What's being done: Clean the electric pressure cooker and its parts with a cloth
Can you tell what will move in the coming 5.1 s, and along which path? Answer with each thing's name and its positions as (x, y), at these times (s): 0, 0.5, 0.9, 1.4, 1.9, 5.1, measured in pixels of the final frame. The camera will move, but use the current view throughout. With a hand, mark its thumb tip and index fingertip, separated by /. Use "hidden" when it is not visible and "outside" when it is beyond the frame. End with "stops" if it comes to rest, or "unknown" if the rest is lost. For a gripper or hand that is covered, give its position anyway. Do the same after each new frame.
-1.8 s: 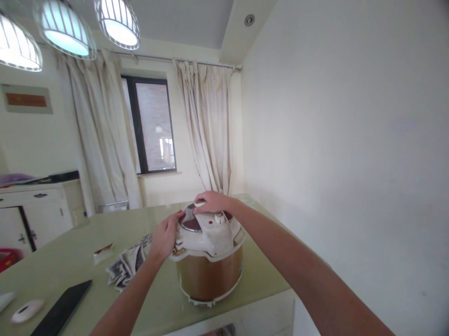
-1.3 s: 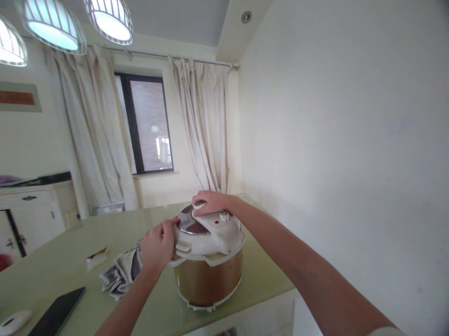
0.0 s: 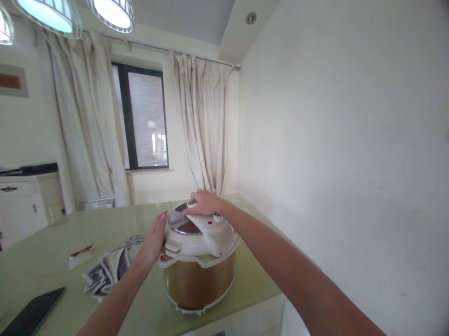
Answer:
beige and gray patterned cloth: (112, 268) (112, 268) (112, 268) (112, 268) (112, 268) (175, 310)
left hand: (164, 215)/(168, 211) (166, 214)/(174, 212) (167, 215)/(173, 214) (166, 216)/(173, 214) (164, 216)/(173, 214) (148, 334)/(168, 307)
right hand: (182, 215)/(190, 204) (180, 211)/(194, 199) (180, 211)/(194, 198) (179, 208)/(193, 199) (181, 209)/(193, 202) (186, 328)/(194, 277)

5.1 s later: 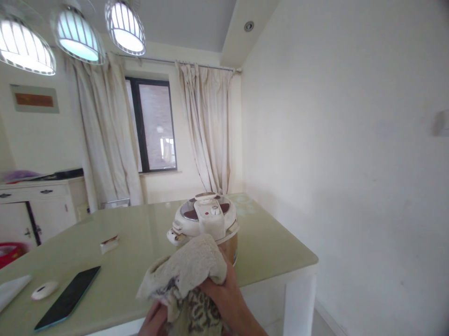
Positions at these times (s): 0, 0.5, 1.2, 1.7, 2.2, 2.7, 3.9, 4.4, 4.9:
beige and gray patterned cloth: (187, 280) (199, 274) (221, 275) (219, 263) (226, 208) (203, 187) (220, 188) (229, 202) (226, 199)
left hand: (168, 293)/(181, 280) (197, 267)/(196, 244) (209, 280)/(207, 260) (211, 241)/(208, 234) (193, 210)/(192, 205) (193, 215)/(193, 206) (194, 214)/(191, 207) (192, 212)/(190, 206) (190, 210)/(189, 207)
right hand: (196, 280)/(201, 251) (197, 298)/(208, 235) (216, 250)/(218, 238) (237, 254)/(224, 240) (225, 218)/(221, 205) (200, 193)/(199, 194) (217, 194)/(216, 193) (228, 210)/(226, 199) (224, 204)/(225, 197)

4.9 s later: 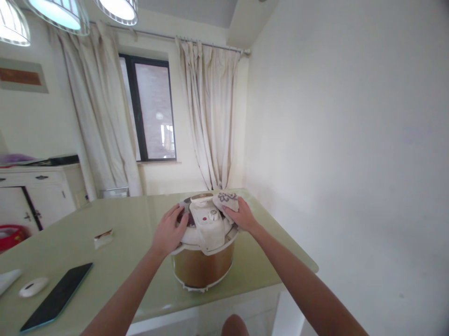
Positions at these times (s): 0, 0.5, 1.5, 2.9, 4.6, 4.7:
beige and gray patterned cloth: (226, 202) (226, 202) (228, 200) (225, 194) (231, 206) (211, 200)
right hand: (223, 207)/(225, 198) (224, 207)/(223, 197) (223, 204)/(225, 196) (220, 198)/(221, 193) (225, 211)/(228, 201) (209, 208)/(212, 200)

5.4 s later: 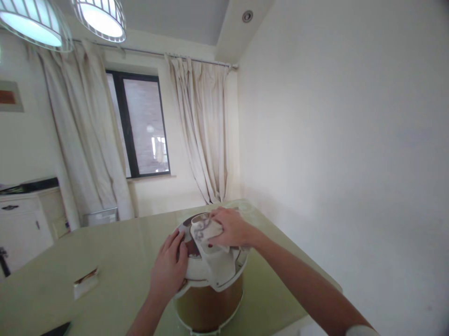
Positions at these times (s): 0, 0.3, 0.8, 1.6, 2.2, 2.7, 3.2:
beige and gray patterned cloth: (208, 227) (202, 265) (214, 226) (233, 242) (227, 208) (234, 221) hidden
right hand: (206, 242)/(208, 231) (197, 298)/(198, 269) (212, 232)/(213, 222) (226, 267)/(224, 239) (227, 211)/(223, 212) (230, 224)/(229, 215) unknown

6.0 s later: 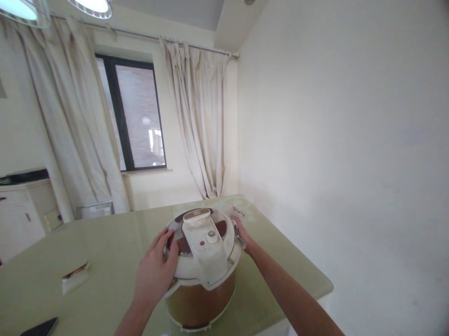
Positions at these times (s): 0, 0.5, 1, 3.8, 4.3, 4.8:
gold electric pressure cooker body: (201, 302) (201, 302) (201, 302) (196, 279) (192, 298) (195, 306)
beige and gray patterned cloth: (237, 220) (228, 214) hidden (155, 226) hidden hidden
left hand: (173, 239)/(173, 231) (173, 240)/(174, 231) (174, 240)/(170, 227) (164, 216)/(168, 210) unknown
right hand: (231, 213)/(222, 219) (224, 215)/(225, 211) unknown

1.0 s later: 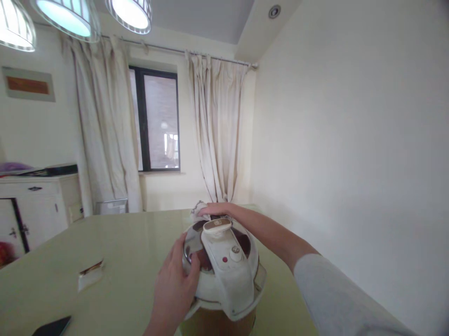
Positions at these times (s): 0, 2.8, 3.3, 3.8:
white and steel pressure cooker lid: (220, 256) (213, 247) (216, 260) (216, 260)
gold electric pressure cooker body: (216, 322) (216, 302) (215, 331) outside
left hand: (192, 252)/(188, 236) (181, 224)/(184, 216) unknown

